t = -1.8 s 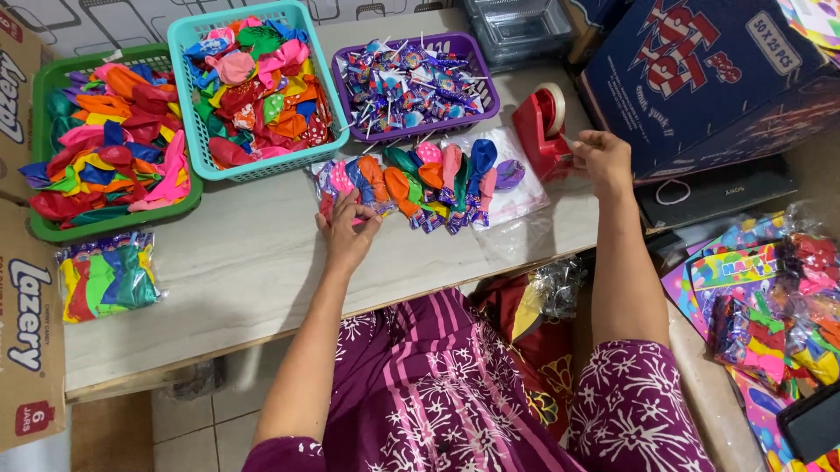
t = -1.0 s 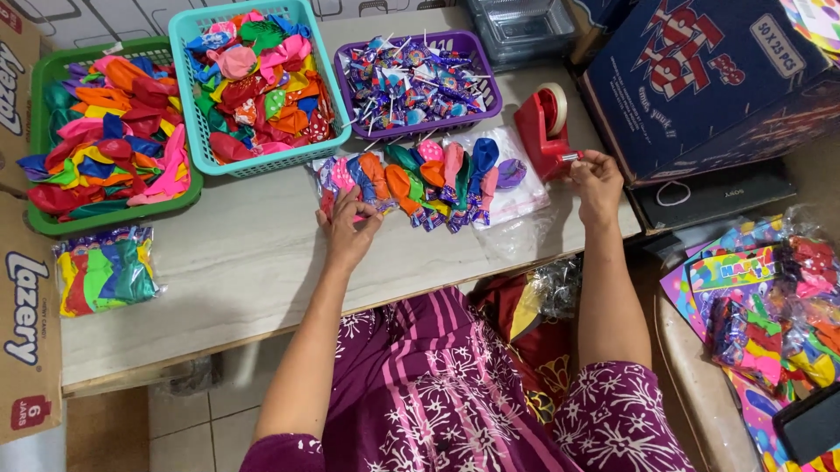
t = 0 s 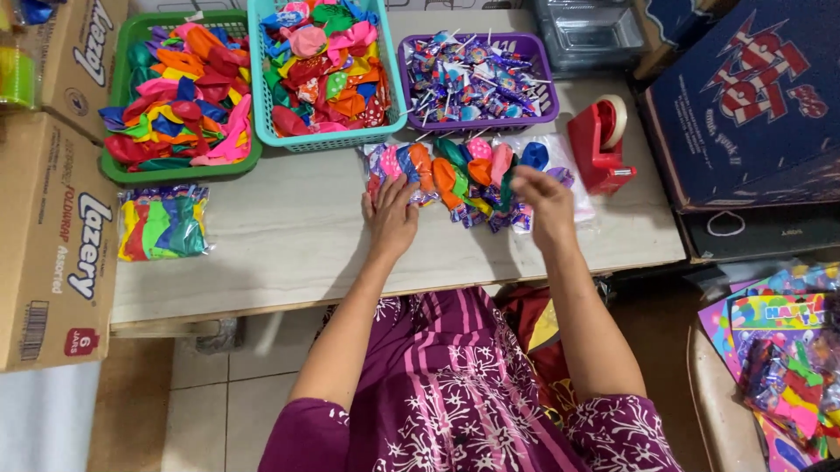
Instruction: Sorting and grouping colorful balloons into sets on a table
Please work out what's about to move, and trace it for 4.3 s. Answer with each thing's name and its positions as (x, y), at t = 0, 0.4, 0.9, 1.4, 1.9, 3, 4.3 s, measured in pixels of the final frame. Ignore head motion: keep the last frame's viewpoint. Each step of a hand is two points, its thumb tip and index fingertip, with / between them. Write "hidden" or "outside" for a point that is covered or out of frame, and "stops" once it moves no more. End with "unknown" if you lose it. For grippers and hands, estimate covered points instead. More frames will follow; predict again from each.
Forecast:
left hand: (414, 207)/(419, 187) (416, 193)/(417, 188) (414, 189)/(412, 187) (420, 222)/(426, 205) (430, 219)/(424, 192) (418, 190)/(422, 192) (418, 213)/(424, 193)
right hand: (511, 180)/(522, 164) (445, 203)/(453, 172) (426, 181)/(429, 161) (427, 180)/(434, 161) (449, 170)/(449, 154) (440, 187)/(434, 181) (423, 174)/(424, 175)

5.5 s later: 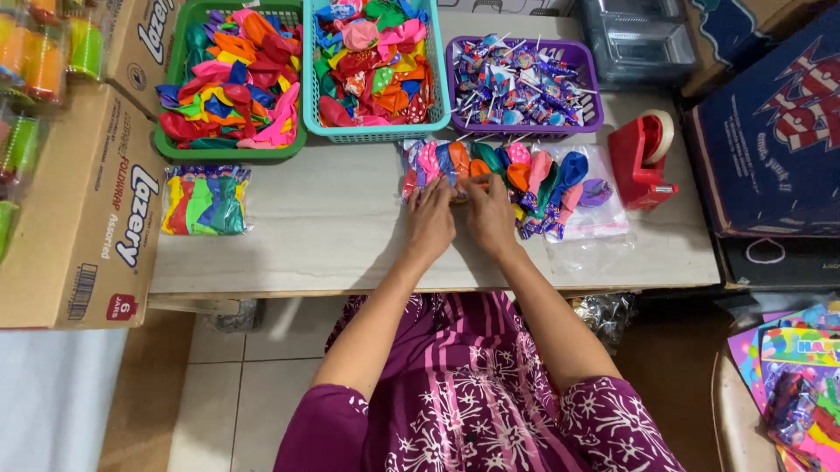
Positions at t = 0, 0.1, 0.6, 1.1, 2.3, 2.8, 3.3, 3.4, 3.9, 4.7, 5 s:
left hand: (447, 211)/(454, 194) (442, 212)/(453, 193) (414, 206)/(405, 186) (411, 209)/(411, 208) (422, 227)/(421, 205) stops
right hand: (471, 192)/(461, 182) (461, 199)/(456, 190) (462, 199)/(457, 190) (463, 202)/(455, 192) (446, 220)/(434, 200) (648, 181)/(645, 172) (670, 173)/(674, 181) (665, 172)/(672, 172) (676, 177)/(675, 166) (683, 179)/(692, 175) (676, 196)/(685, 192)

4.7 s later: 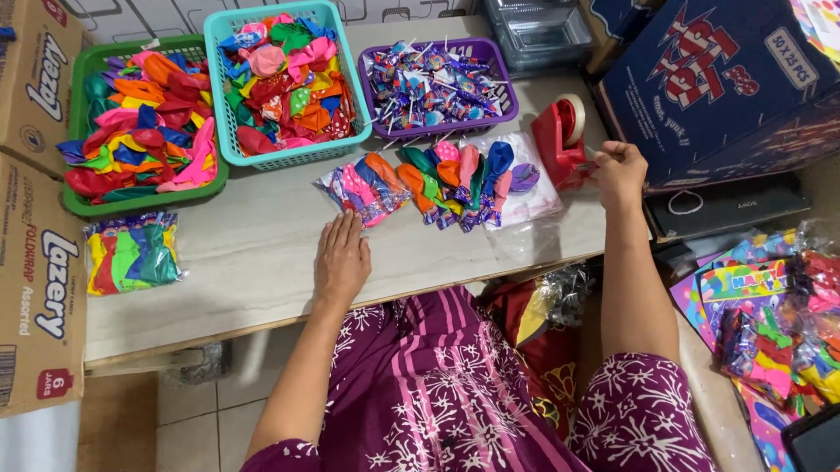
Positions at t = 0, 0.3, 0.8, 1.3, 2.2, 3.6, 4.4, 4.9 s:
right hand: (598, 151)/(605, 146) (595, 167)/(603, 163) (590, 168)/(601, 167) (592, 169)/(603, 165) (453, 177)/(447, 170) (363, 224)/(358, 214) (356, 197)/(362, 203) (359, 205)/(359, 201)

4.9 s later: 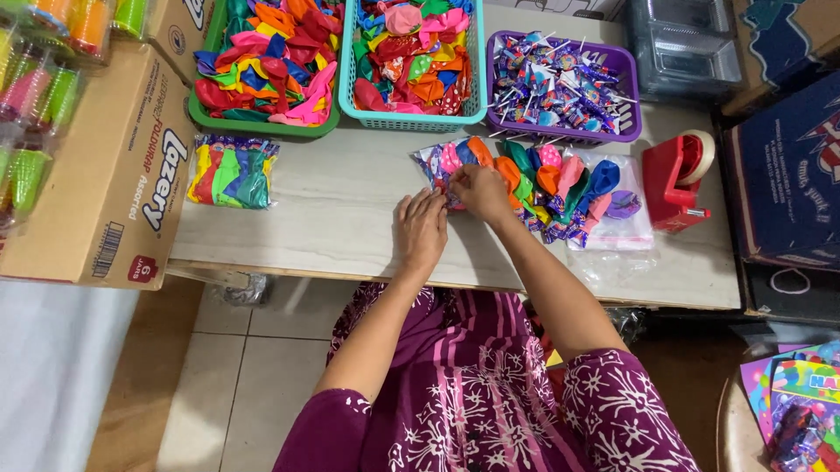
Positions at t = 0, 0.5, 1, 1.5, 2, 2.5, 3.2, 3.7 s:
clear plastic bag of balloons: (450, 170) (453, 170) (460, 171) (456, 171) (442, 188) (455, 203) (452, 201) (447, 203)
left hand: (444, 209)/(445, 202) (446, 208)/(447, 200) (462, 200)/(463, 178) (478, 213)/(471, 175) (441, 193)/(433, 169) (413, 187)/(387, 159) (446, 209)/(447, 177) (445, 208)/(442, 175)
right hand: (451, 186)/(451, 181) (468, 191)/(457, 184) (508, 176)/(497, 157) (483, 163)/(479, 143) (485, 164)/(479, 156) (505, 158)/(495, 139) (449, 201)/(450, 175) (451, 202)/(450, 173)

